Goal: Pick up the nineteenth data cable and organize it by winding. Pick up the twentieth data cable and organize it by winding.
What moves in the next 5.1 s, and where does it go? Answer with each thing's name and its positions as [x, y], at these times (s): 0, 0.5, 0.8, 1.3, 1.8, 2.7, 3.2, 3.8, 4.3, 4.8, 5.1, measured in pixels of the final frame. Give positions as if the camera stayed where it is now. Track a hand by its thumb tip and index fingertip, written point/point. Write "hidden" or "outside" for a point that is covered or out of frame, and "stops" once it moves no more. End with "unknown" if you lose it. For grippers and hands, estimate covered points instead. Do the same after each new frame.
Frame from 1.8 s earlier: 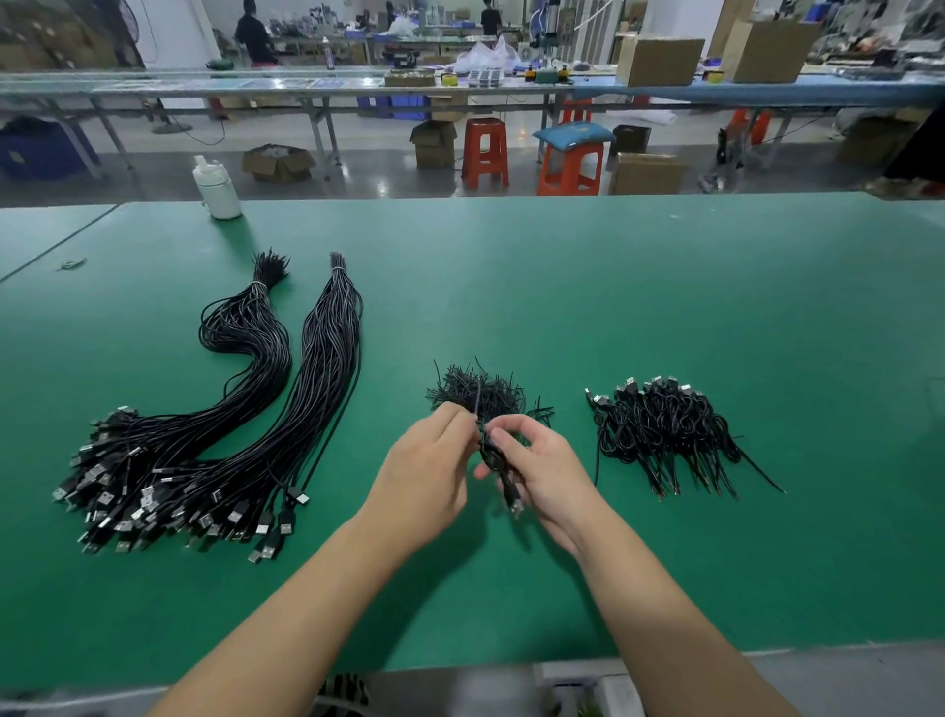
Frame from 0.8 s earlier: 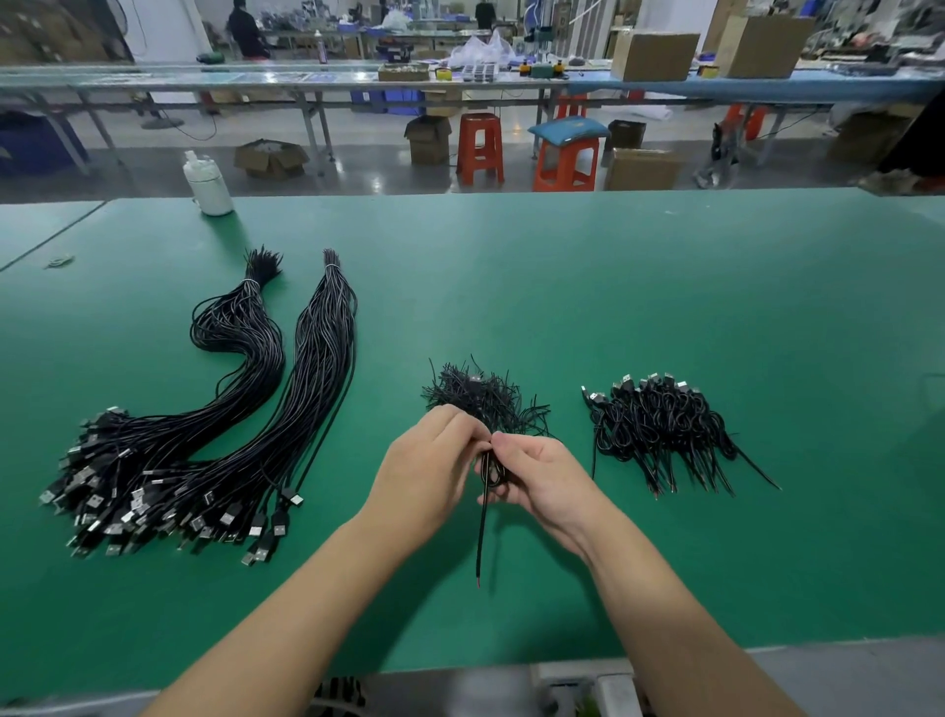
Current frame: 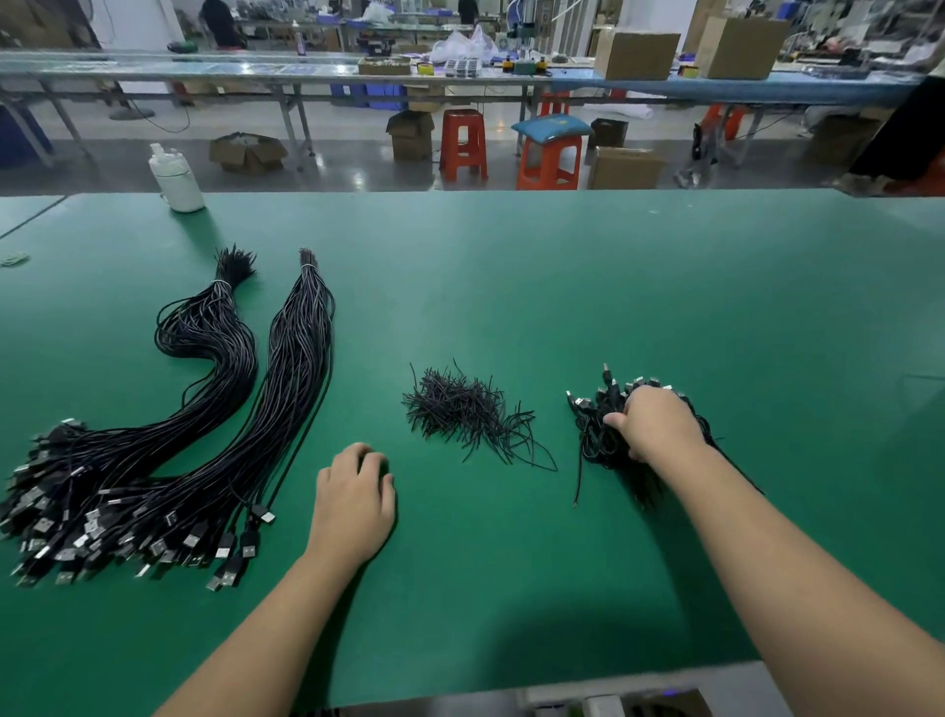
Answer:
black USB data cable: hidden hidden hidden [347, 416] [364, 424] [404, 411] [384, 424] [384, 428] [384, 428] [393, 425] [383, 447]
black USB data cable: hidden hidden hidden hidden hidden [333, 426] [315, 436] [317, 429] [301, 435] [290, 449] [290, 449]
left hand: [385, 479]/[382, 471] [375, 486]/[371, 476] [354, 474]/[329, 459] [331, 483]/[329, 473] [337, 513]/[355, 452] [403, 473]/[415, 415] [375, 474]/[365, 484] [336, 509]/[344, 510] [343, 511]/[333, 512] [380, 487]/[383, 489] [421, 439]/[424, 423]
right hand: [608, 414]/[639, 433] [519, 416]/[521, 420] [491, 474]/[488, 470] [487, 475]/[487, 473] [484, 476]/[485, 473] [484, 477]/[482, 475] [483, 477]/[481, 475] [483, 479]/[482, 477] [485, 479]/[483, 476] [482, 489]/[461, 450] [423, 462]/[405, 488]

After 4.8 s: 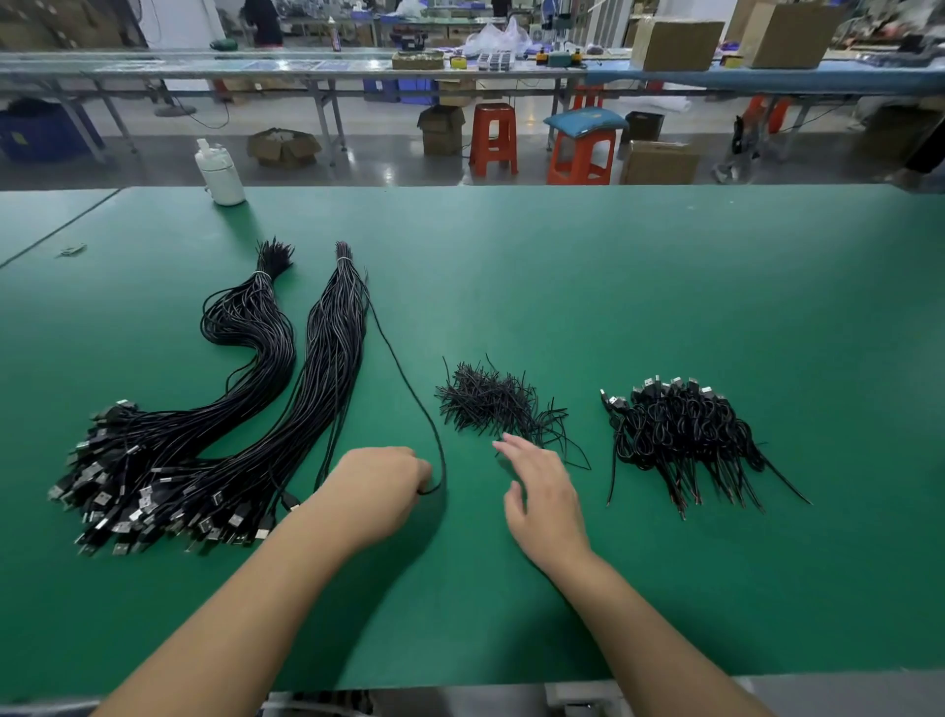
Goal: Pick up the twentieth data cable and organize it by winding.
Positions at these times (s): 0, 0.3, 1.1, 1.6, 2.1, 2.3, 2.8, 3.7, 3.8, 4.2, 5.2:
black USB data cable: [428, 417] [421, 437] [467, 482] [426, 455] [439, 425] [427, 439] [453, 449] [491, 475] [494, 479] [486, 473] [529, 458]
left hand: [416, 477]/[419, 479] [461, 432]/[464, 415] [461, 495]/[463, 552] [391, 362]/[415, 371] [424, 390]/[455, 395] [423, 375]/[449, 392] [451, 416]/[479, 428] [496, 473]/[512, 496] [488, 459]/[502, 493] [497, 445]/[471, 467] [469, 428]/[446, 428]
right hand: [515, 484]/[495, 444] [461, 454]/[443, 479] [475, 450]/[492, 497] [456, 472]/[475, 520] [474, 469]/[483, 516] [469, 470]/[486, 517] [472, 467]/[472, 496] [486, 512]/[500, 506] [485, 504]/[501, 505] [494, 494]/[508, 507] [527, 470]/[531, 504]

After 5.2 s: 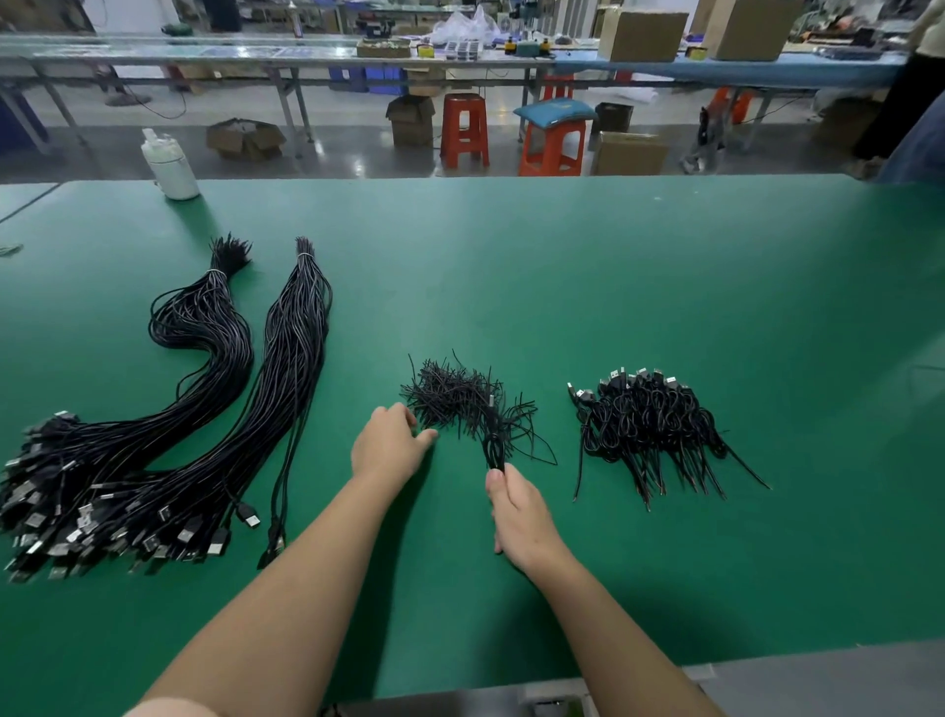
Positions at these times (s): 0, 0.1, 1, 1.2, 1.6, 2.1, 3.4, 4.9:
black USB data cable: [495, 455] [493, 457] [476, 466] [471, 469] [472, 468] [472, 482] [448, 518] [445, 462]
black twist tie: hidden [425, 425] [417, 466] [450, 482] [464, 484] hidden [446, 513] [436, 461]
left hand: [434, 427]/[411, 428] [431, 424]/[416, 427] [412, 462]/[414, 464] [441, 481]/[442, 482] [454, 514]/[449, 511] [462, 474]/[465, 480] [438, 505]/[439, 518] [427, 457]/[428, 466]
right hand: [492, 468]/[497, 504] [491, 469]/[498, 504] [477, 480]/[483, 512] [476, 482]/[471, 506] [477, 480]/[473, 498] [472, 488]/[458, 498] [450, 534]/[457, 538] [444, 477]/[443, 458]

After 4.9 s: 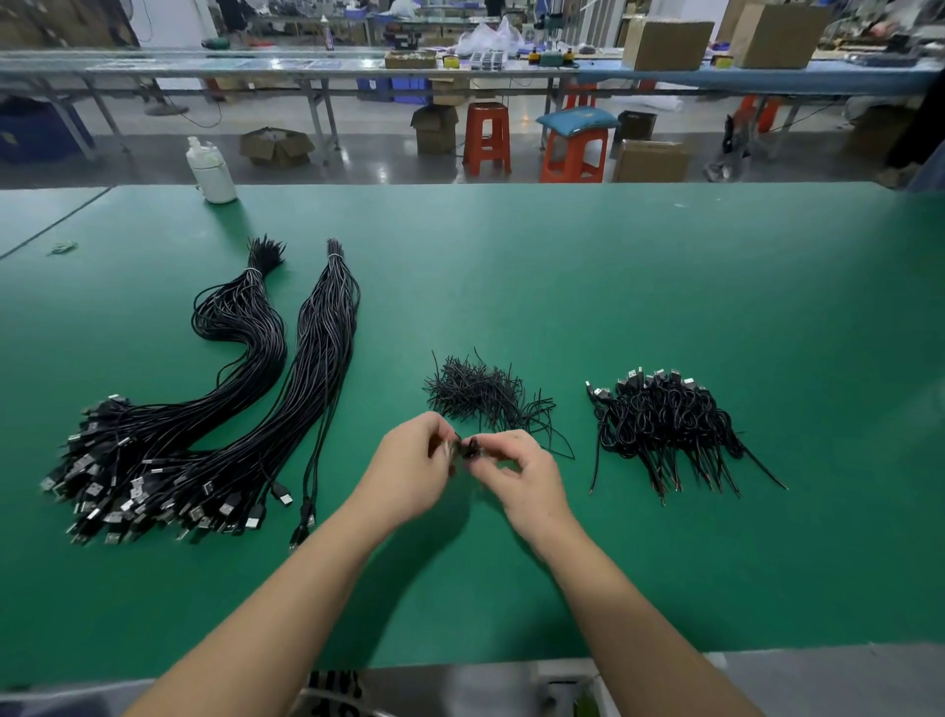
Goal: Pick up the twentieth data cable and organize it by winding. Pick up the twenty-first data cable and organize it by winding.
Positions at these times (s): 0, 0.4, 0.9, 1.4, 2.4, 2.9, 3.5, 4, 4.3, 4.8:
black USB data cable: [468, 448] [478, 457] [477, 437] [477, 443] [489, 467] [633, 393] hidden hidden hidden hidden
black USB data cable: [322, 432] [322, 432] [322, 432] [322, 432] [322, 432] [322, 432] [322, 432] [322, 432] [317, 421] [350, 402]
black twist tie: [459, 446] [471, 437] [471, 431] [465, 431] [486, 457] hidden hidden hidden hidden hidden
left hand: [451, 443]/[452, 450] [457, 445]/[456, 445] [459, 431]/[459, 435] [452, 427]/[454, 431] [473, 441]/[456, 420] [399, 456]/[395, 458] [391, 464]/[388, 462] [368, 459]/[359, 441] [304, 450]/[317, 428] [350, 408]/[372, 403]
right hand: [467, 462]/[466, 443] [475, 434]/[480, 430] [476, 437]/[472, 438] [475, 456]/[466, 428] [482, 452]/[465, 458] [623, 394]/[649, 408] [585, 381]/[584, 396] [502, 465]/[496, 466] stops

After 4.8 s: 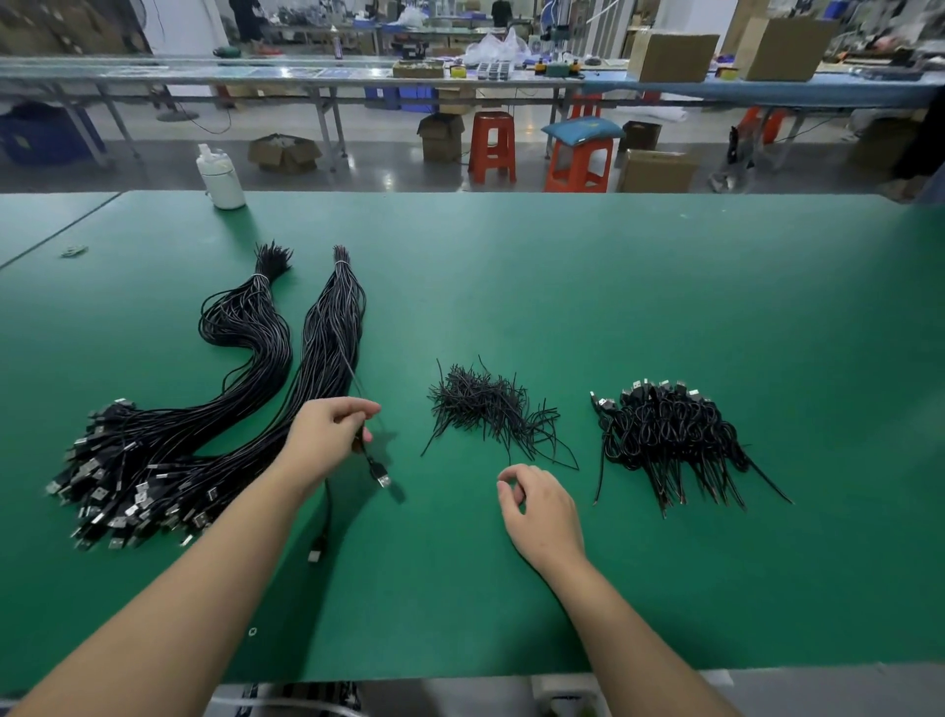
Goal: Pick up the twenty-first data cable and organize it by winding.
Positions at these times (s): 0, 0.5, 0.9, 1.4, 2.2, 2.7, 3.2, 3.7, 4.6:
black USB data cable: [359, 414] [398, 407] [414, 458] [478, 476] [469, 465] [497, 483] [485, 480] [490, 472] [493, 479]
left hand: [355, 416]/[376, 411] [434, 443]/[413, 453] [494, 450]/[487, 480] [469, 432]/[512, 440] [451, 429]/[482, 429] [469, 465]/[477, 500] [482, 441]/[499, 479] [464, 418]/[497, 433] [482, 434]/[505, 468]
right hand: [502, 481]/[497, 482] [503, 482]/[497, 482] [503, 475]/[478, 480] [474, 468]/[463, 491] [469, 470]/[478, 511] [490, 456]/[496, 494] [501, 450]/[514, 490] [471, 479]/[467, 511] [463, 496]/[466, 466]

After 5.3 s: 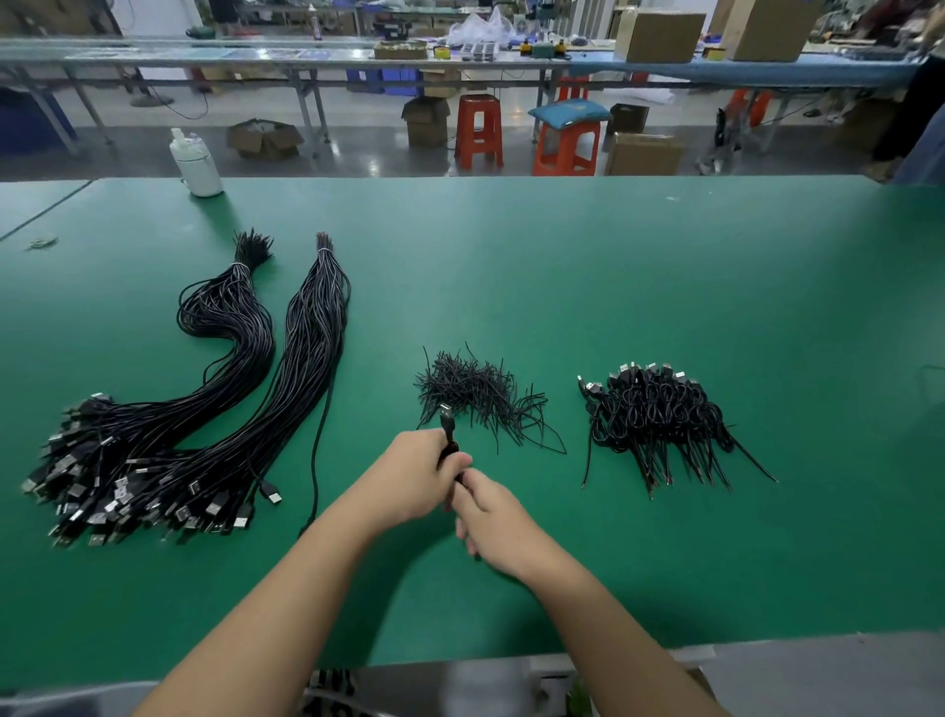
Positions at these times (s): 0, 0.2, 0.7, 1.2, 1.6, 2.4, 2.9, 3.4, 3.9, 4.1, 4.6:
black USB data cable: [452, 458] [454, 456] [480, 450] [464, 459] [459, 465] [460, 482] [431, 502] [422, 506] [431, 509] [427, 507] [435, 444]
black twist tie: hidden hidden [426, 426] [419, 439] [456, 470] [444, 481] [436, 489] [428, 501] [432, 500] [427, 503] [432, 441]
left hand: [464, 451]/[443, 470] [466, 450]/[450, 465] [419, 426]/[404, 426] [395, 447]/[401, 444] [442, 472]/[449, 477] [453, 466]/[457, 473] [430, 491]/[434, 496] [440, 472]/[417, 501] [425, 501]/[427, 508] [416, 502]/[419, 508] [430, 438]/[427, 438]
right hand: [448, 485]/[447, 505] [458, 479]/[442, 496] [477, 464]/[473, 492] [465, 475]/[460, 501] [461, 476]/[456, 497] [468, 481]/[455, 503] [433, 511]/[441, 520] [433, 520]/[441, 529] [434, 519]/[442, 527] [422, 508]/[441, 506] [443, 441]/[441, 435]

